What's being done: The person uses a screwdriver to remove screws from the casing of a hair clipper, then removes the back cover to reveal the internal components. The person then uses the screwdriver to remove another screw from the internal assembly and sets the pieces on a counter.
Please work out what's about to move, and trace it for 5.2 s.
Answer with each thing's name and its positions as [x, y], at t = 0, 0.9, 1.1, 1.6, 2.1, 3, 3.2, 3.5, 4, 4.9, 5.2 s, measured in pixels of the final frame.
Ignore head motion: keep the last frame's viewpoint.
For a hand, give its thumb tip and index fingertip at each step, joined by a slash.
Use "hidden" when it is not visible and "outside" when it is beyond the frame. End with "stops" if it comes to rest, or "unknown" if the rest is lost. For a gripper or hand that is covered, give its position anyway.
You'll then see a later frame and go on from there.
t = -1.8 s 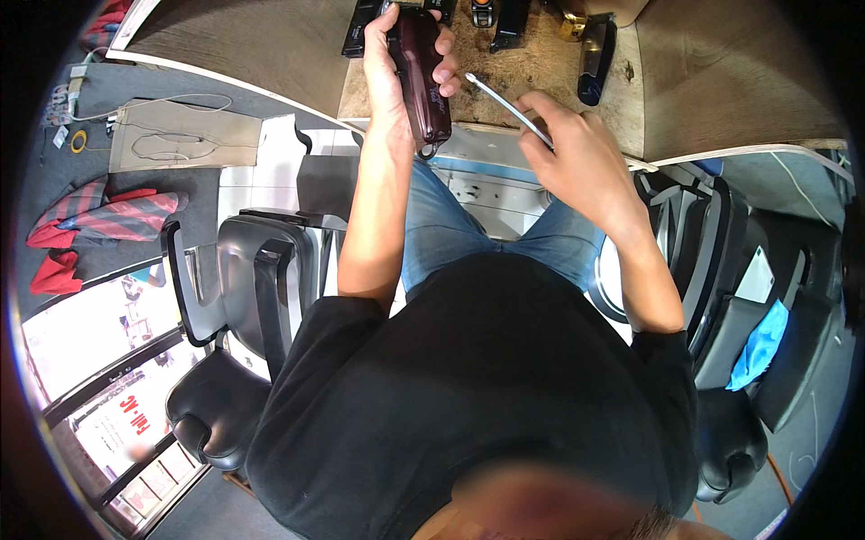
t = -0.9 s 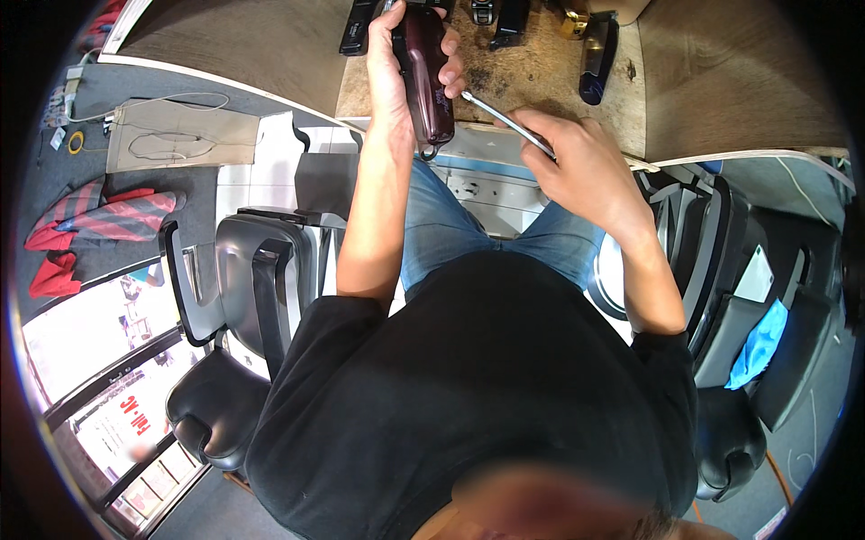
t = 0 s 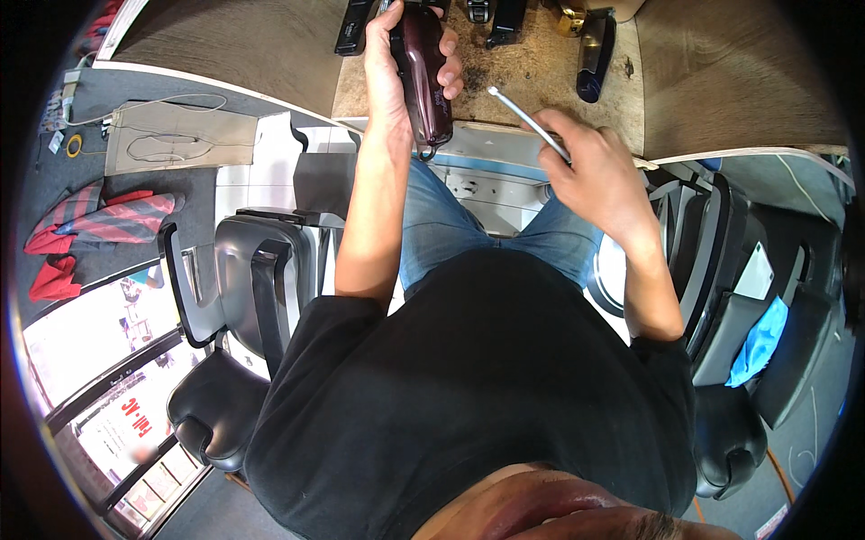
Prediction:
green-handled screwdriver: [565, 155] [561, 150] [560, 153] [561, 152] [570, 153] [576, 153] [574, 152] [568, 152] [574, 144] [577, 142] [585, 134]
right hand: [548, 150]/[539, 125] [541, 148]/[538, 120] [539, 147]/[533, 120] [542, 146]/[537, 126] [553, 149]/[550, 137] [556, 145]/[562, 145] [550, 143]/[559, 136] [545, 142]/[554, 121] [546, 131]/[555, 135] [555, 129]/[563, 133] [560, 121]/[568, 131]

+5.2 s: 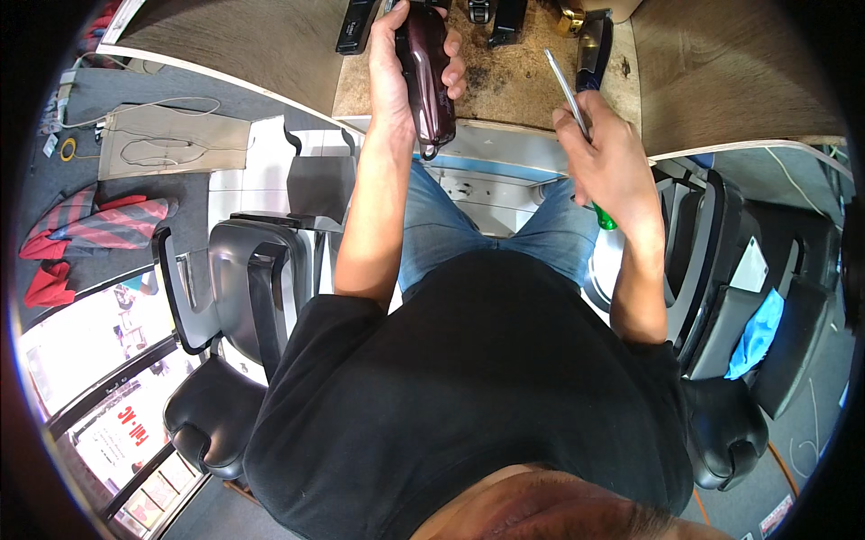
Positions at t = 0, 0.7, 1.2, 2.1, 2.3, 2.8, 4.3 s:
hair clipper body: [420, 74] [420, 74] [420, 74] [425, 76] [428, 76] [434, 78] [442, 76]
maroon clipper cover: [430, 74] [430, 74] [430, 74] [437, 74] [442, 75] [446, 76] [454, 74]
green-handled screwdriver: [584, 132] [591, 95] [576, 147] [534, 176] [537, 177] [530, 186] [555, 155]
right hand: [560, 119]/[567, 130] [566, 78]/[567, 81] [576, 141]/[569, 126] [523, 179]/[509, 160] [525, 175]/[507, 159] [505, 168]/[477, 179] [538, 161]/[528, 137]

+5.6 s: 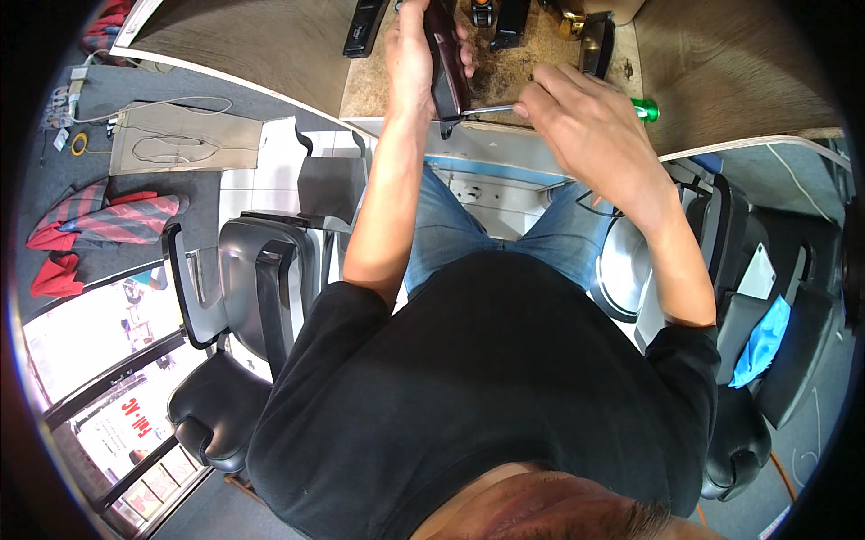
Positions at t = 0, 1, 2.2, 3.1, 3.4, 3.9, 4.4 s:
right hand: [530, 112]/[538, 105] [552, 112]/[530, 92] [534, 122]/[526, 108] [536, 115]/[536, 104] [538, 118]/[544, 113] [550, 122]/[545, 109] [550, 116]/[548, 104]

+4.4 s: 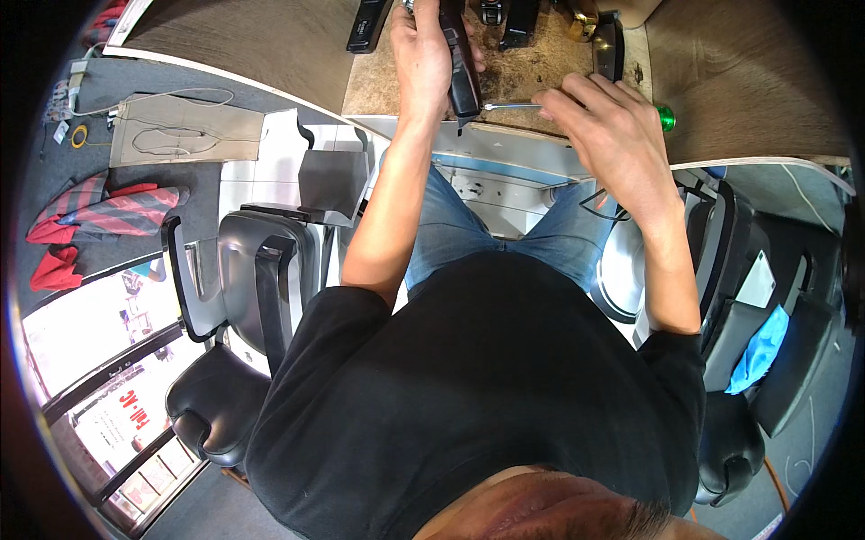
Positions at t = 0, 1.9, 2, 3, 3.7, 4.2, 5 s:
green-handled screwdriver: [580, 111] [576, 118] [576, 118] [580, 101] [579, 100] [580, 112] [538, 119]
right hand: [558, 119]/[557, 107] [545, 117]/[551, 117] [544, 118]/[551, 117] [562, 122]/[535, 95] [559, 122]/[534, 98] [535, 110]/[531, 88] [497, 126]/[500, 104]

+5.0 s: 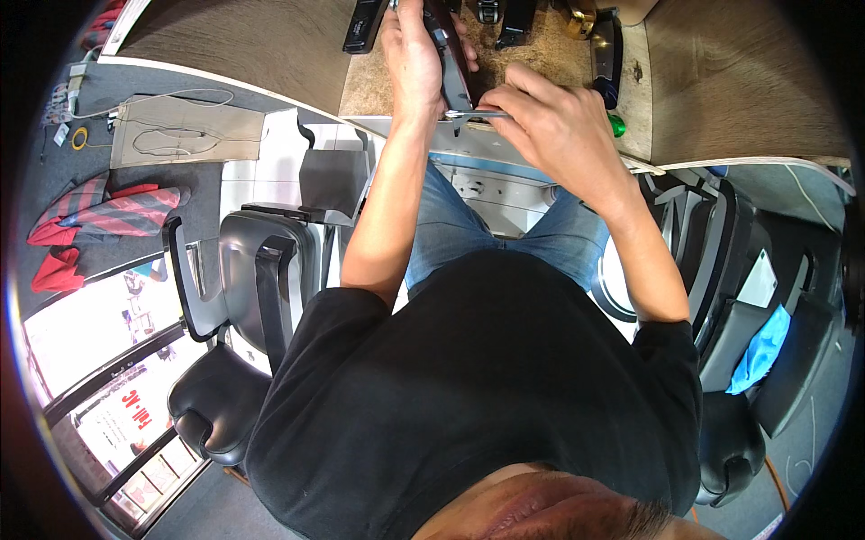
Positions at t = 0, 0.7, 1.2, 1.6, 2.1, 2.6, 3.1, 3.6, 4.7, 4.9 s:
hair clipper body: [449, 57] [446, 58] [434, 61] [432, 59] [417, 56] [443, 43] [465, 43] stops
maroon clipper cover: [459, 55] [456, 55] [444, 57] [441, 53] [427, 48] [454, 33] [476, 28] stops
green-handled screwdriver: [537, 117] [588, 90] [624, 84] [655, 79] [498, 103] [496, 89] [535, 80] stops
right hand: [496, 125]/[499, 103] [546, 77]/[558, 69] [585, 51]/[589, 48] [617, 39]/[612, 35] [470, 104]/[487, 66] [477, 96]/[502, 76] [508, 83]/[535, 64] stops

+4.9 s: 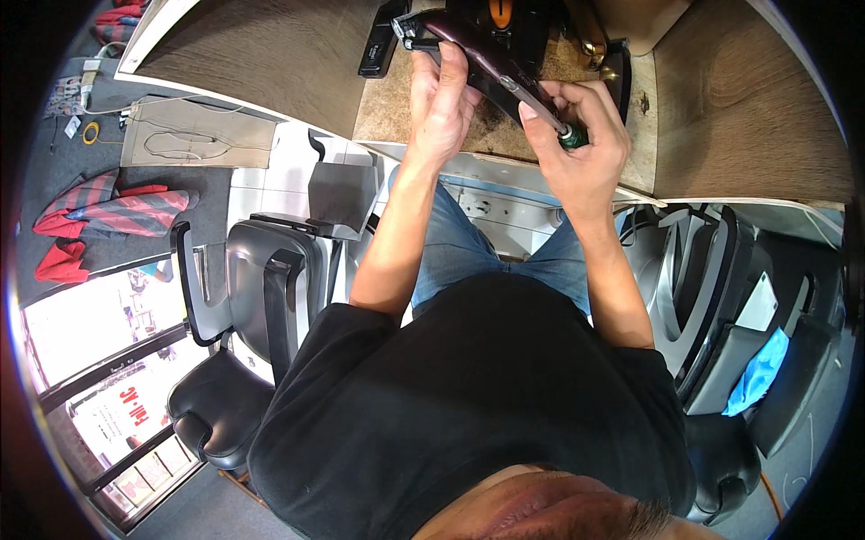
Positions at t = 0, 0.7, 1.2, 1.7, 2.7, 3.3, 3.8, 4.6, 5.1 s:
hair clipper body: [478, 74] [479, 75] [477, 81] [465, 82] [444, 90] [463, 103] [463, 108] [457, 117] [461, 117]
maroon clipper cover: [491, 58] [492, 57] [494, 53] [497, 52] [544, 124] stops
green-handled screwdriver: [546, 113] [545, 110] [555, 107] [559, 108] [584, 168] [576, 152] [595, 160] stops
left hand: [439, 50]/[456, 28] [446, 49]/[458, 28] [443, 44]/[461, 21] [420, 47]/[442, 19] [389, 42]/[461, 21] [404, 50]/[490, 35] [422, 58]/[490, 41] [418, 54]/[503, 54] [426, 60]/[507, 52]
right hand: [525, 117]/[548, 92] [525, 115]/[546, 91] [529, 112]/[552, 87] [531, 109]/[555, 84] [581, 170]/[596, 138] [576, 159]/[593, 132] [582, 160]/[600, 137] stops

